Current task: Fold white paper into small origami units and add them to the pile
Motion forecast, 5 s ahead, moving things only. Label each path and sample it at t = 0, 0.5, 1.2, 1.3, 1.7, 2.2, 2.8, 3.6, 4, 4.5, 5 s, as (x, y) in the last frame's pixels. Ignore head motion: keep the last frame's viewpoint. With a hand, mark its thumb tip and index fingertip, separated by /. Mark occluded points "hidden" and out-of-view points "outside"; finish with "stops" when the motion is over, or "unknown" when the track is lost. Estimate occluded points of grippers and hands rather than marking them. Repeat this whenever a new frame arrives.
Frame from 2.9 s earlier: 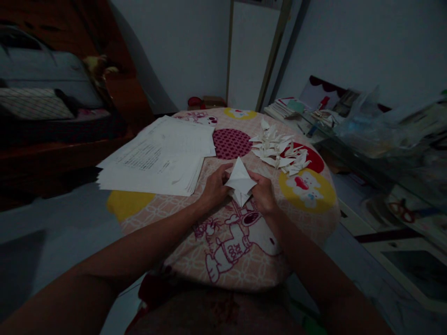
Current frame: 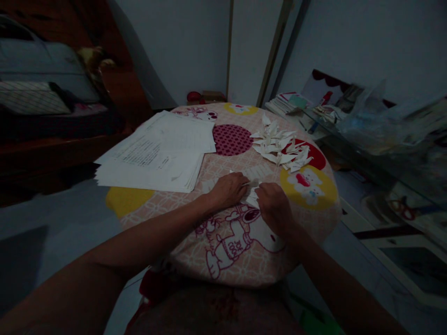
white folded origami paper: (252, 194) (254, 189) (244, 182) (244, 182) (243, 184) (241, 185) (239, 184) (244, 185) (245, 187) (244, 187) (241, 187)
left hand: (246, 187)/(246, 189) (245, 182)/(244, 186) (238, 173)/(237, 176) (238, 173)/(236, 176) (242, 171)/(235, 176) (242, 171)/(234, 178) unknown
right hand: (259, 196)/(253, 196) (252, 211)/(239, 202) (244, 200)/(242, 201) (244, 200)/(240, 197) (240, 199)/(239, 193) (240, 195)/(241, 197) (237, 191)/(238, 195) (249, 199)/(246, 200) (254, 194)/(250, 190) (251, 192)/(249, 188) (244, 195)/(245, 188)

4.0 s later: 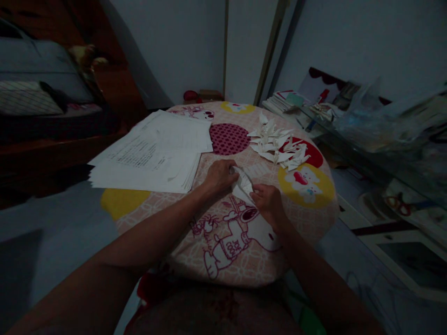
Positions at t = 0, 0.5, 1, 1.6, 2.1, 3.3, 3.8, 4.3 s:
left hand: (235, 175)/(237, 173) (233, 176)/(237, 172) (239, 173)/(240, 171) (233, 186)/(247, 186) (237, 185)/(240, 177) (229, 172)/(233, 168) (238, 173)/(231, 171) (240, 176)/(235, 166)
right hand: (252, 194)/(248, 190) (249, 192)/(248, 187) (242, 194)/(243, 188) (246, 207)/(245, 198) (245, 194)/(240, 192) (248, 200)/(238, 190) (245, 199)/(238, 190) (248, 190)/(242, 185)

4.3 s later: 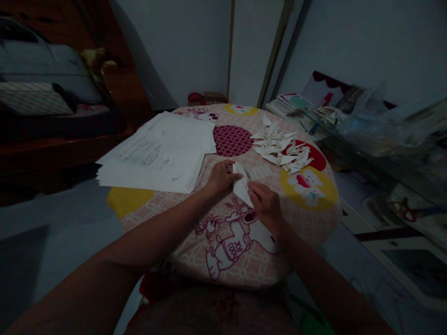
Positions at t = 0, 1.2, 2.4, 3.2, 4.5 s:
left hand: (242, 177)/(238, 167) (247, 173)/(244, 166) (246, 171)/(247, 163) (241, 166)/(237, 166) (239, 166)/(240, 164)
right hand: (251, 191)/(244, 186) (248, 182)/(248, 186) (249, 182)/(248, 184) (244, 183)/(246, 188) (245, 187)/(250, 198)

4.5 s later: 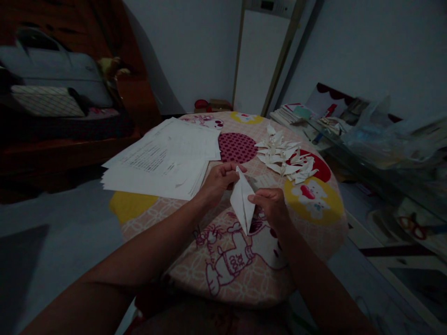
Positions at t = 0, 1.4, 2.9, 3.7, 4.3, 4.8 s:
white folded origami paper: (243, 199) (241, 207) (248, 194) (236, 204) (234, 204) (239, 204)
left hand: (244, 175)/(245, 173) (241, 172)/(240, 162) (245, 198)/(249, 191) (238, 205)/(243, 200) (224, 202)/(229, 203) (232, 212)/(235, 209)
right hand: (249, 197)/(253, 208) (246, 202)/(251, 209) (255, 192)/(255, 189) (248, 201)/(240, 196) (240, 196)/(241, 200) (240, 197)/(240, 201)

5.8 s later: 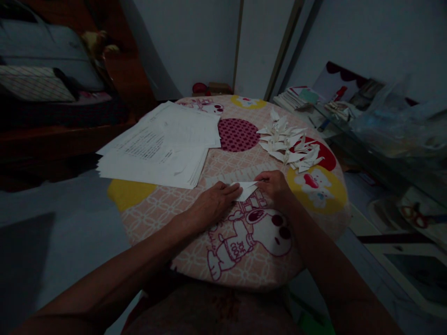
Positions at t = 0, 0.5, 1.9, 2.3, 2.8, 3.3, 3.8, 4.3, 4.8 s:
white folded origami paper: (244, 191) (244, 191) (244, 190) (244, 191) (243, 190) (244, 192) (236, 193) stops
left hand: (233, 201)/(242, 193) (233, 204)/(244, 195) (231, 205)/(245, 194) (236, 206)/(244, 195) (235, 206)/(245, 195) (230, 203)/(242, 196) (216, 205)/(228, 196) (211, 203)/(217, 205) (223, 210)/(233, 206)
right hand: (256, 184)/(254, 185) (260, 185)/(260, 187) (257, 181)/(260, 189) (258, 182)/(259, 187) (254, 177)/(250, 178) (238, 181)/(244, 183) (249, 182)/(245, 183) (239, 196)/(243, 184) (235, 197)/(241, 184)

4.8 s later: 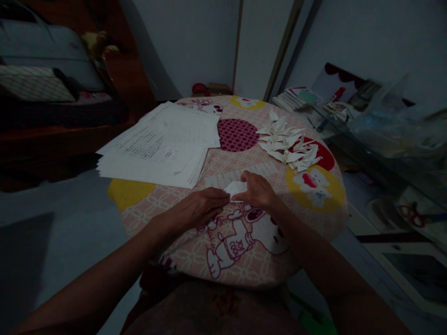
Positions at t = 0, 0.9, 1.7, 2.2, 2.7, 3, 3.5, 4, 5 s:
white folded origami paper: (235, 191) (236, 192) (244, 187) (243, 184) stops
left hand: (222, 209)/(232, 205) (210, 204)/(210, 209) (231, 188)/(233, 180) (233, 183)/(241, 184) (235, 190)/(240, 186) (236, 189)/(241, 188) (238, 189)/(240, 189) (234, 187)/(234, 189) (233, 185)/(229, 188)
right hand: (235, 197)/(241, 183) (260, 187)/(256, 184) (261, 187)/(266, 189) (255, 188)/(249, 189) (247, 191)/(246, 194) (248, 190)/(248, 196) (244, 190)/(245, 194) (245, 189)/(245, 194) (246, 187)/(247, 191)

